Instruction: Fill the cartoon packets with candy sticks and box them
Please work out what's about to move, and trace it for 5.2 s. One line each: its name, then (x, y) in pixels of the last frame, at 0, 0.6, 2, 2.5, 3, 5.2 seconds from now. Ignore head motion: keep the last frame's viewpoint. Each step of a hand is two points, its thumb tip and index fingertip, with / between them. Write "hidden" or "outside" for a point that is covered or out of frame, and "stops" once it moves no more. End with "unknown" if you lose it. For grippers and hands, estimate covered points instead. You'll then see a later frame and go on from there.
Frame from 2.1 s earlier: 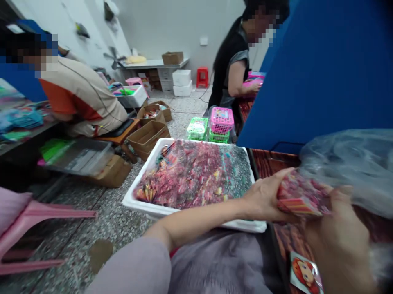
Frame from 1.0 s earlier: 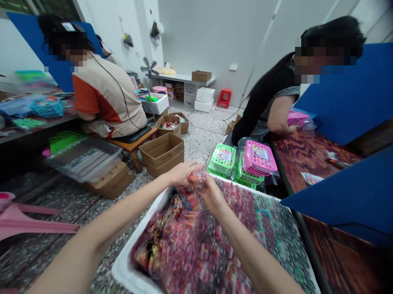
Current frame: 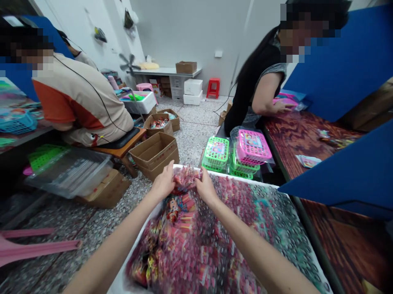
left hand: (176, 182)/(176, 164) (179, 176)/(178, 172) (183, 192)/(178, 169) unknown
right hand: (197, 179)/(197, 168) (192, 177)/(189, 170) (265, 245)/(255, 240) outside unknown

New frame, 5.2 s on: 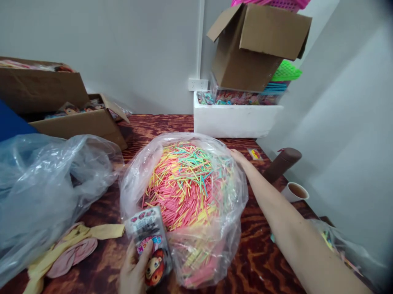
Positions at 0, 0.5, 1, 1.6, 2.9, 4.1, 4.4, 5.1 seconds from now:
large clear bag of candy sticks: hidden (190, 200) (185, 197) (182, 196) (177, 209) (171, 211) stops
stack of empty cartoon packets: (149, 246) (151, 216) (112, 241) (144, 292) outside outside outside outside
left hand: (155, 242)/(148, 234) (155, 213)/(151, 212) (120, 240)/(118, 233) (148, 287)/(154, 279) outside outside/(162, 292) (116, 283)/(127, 264) (73, 265)/(74, 271)

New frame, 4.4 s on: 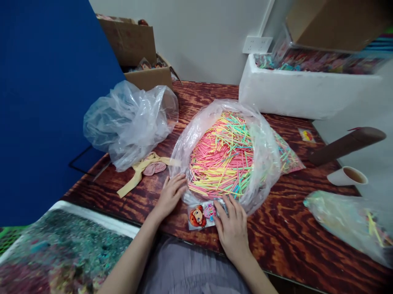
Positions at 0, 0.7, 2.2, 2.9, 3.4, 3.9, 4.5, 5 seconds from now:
stack of empty cartoon packets: (206, 215) (207, 213) (217, 225) stops
single cartoon packet: hidden hidden (213, 205) (182, 216) (170, 211) (199, 225) (216, 213) (210, 218)
small bunch of candy sticks: hidden hidden hidden hidden hidden (214, 175) (244, 175) (235, 201)
left hand: (184, 185)/(187, 180) (156, 170)/(155, 175) (211, 198)/(214, 202) (181, 205)/(184, 210) (168, 202)/(170, 204) (198, 214)/(200, 221) (207, 221)/(209, 229) (209, 222)/(211, 230)
right hand: (218, 216)/(214, 202) (219, 216)/(215, 203) (229, 198)/(226, 201) (203, 188)/(201, 194) (193, 188)/(192, 188) (212, 175)/(211, 179) (239, 176)/(238, 174) (228, 202)/(225, 202)

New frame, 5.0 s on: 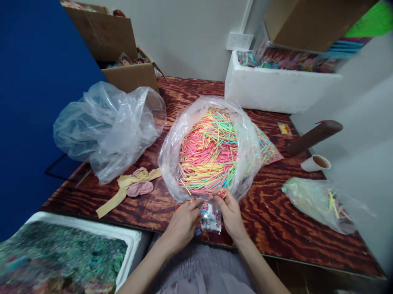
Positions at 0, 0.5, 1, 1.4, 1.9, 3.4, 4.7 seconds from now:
single cartoon packet: (200, 212) (185, 211) (183, 207) (187, 209) (188, 209) (195, 207) (191, 209)
small bunch of candy sticks: (222, 194) (224, 196) (219, 194) (218, 195) (217, 198) (214, 176) (190, 205)
left hand: (199, 216)/(202, 223) (184, 200)/(186, 200) (184, 188)/(182, 191) (188, 194)/(189, 191) (188, 194)/(191, 196) (193, 197)/(198, 197) (186, 204)/(189, 199)
right hand: (215, 196)/(213, 196) (218, 196)/(212, 197) (213, 194)/(208, 195) (213, 195)/(208, 196) (211, 198)/(206, 199) (219, 168)/(215, 170) (206, 186)/(207, 180)

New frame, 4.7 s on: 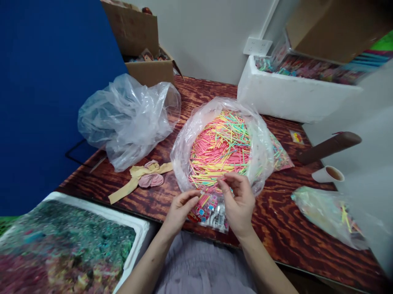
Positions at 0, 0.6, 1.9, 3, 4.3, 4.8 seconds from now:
single cartoon packet: (202, 204) (188, 202) (162, 174) stops
single cartoon packet: hidden hidden (210, 198) (205, 205) (190, 207) (186, 205)
small bunch of candy sticks: (206, 198) (188, 202) hidden (160, 169) stops
small bunch of candy sticks: hidden hidden hidden hidden (230, 162) (233, 175)
left hand: (198, 198)/(200, 194) (185, 199)/(186, 189) (163, 158)/(155, 152) (200, 202)/(200, 208) (194, 194)/(194, 200) (189, 189)/(189, 192)
right hand: (221, 182)/(224, 177) (206, 192)/(200, 187) (235, 204)/(232, 201) (228, 187)/(221, 183) (228, 162)/(224, 166) (228, 171)/(225, 174)

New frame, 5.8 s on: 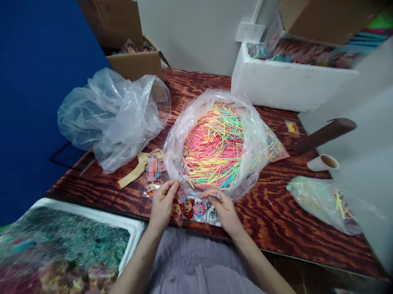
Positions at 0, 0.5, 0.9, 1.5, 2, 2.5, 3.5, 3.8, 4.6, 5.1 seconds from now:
single cartoon packet: (179, 204) (180, 204) (183, 202) (190, 200) (194, 203) (195, 206) (172, 213) (160, 195) (159, 178) (157, 178)
small bunch of candy sticks: (216, 195) (214, 197) (214, 196) (217, 190) (211, 175) (211, 186) (173, 210) (157, 189) (157, 171) (156, 172)
left hand: (178, 185)/(179, 186) (179, 186)/(181, 188) (182, 186)/(184, 187) (186, 191)/(191, 190) (191, 193)/(196, 192) (191, 196)/(196, 196) (167, 203)/(173, 201) (148, 178)/(153, 178) (149, 157)/(151, 158) (151, 168)/(148, 162)
right hand: (209, 196)/(203, 199) (207, 197)/(201, 199) (208, 196)/(202, 198) (211, 191)/(206, 193) (211, 168)/(210, 169) (211, 178)/(210, 181) (192, 205)/(186, 190) (218, 175)/(214, 174) (210, 174)/(206, 172) (213, 173)/(212, 169)

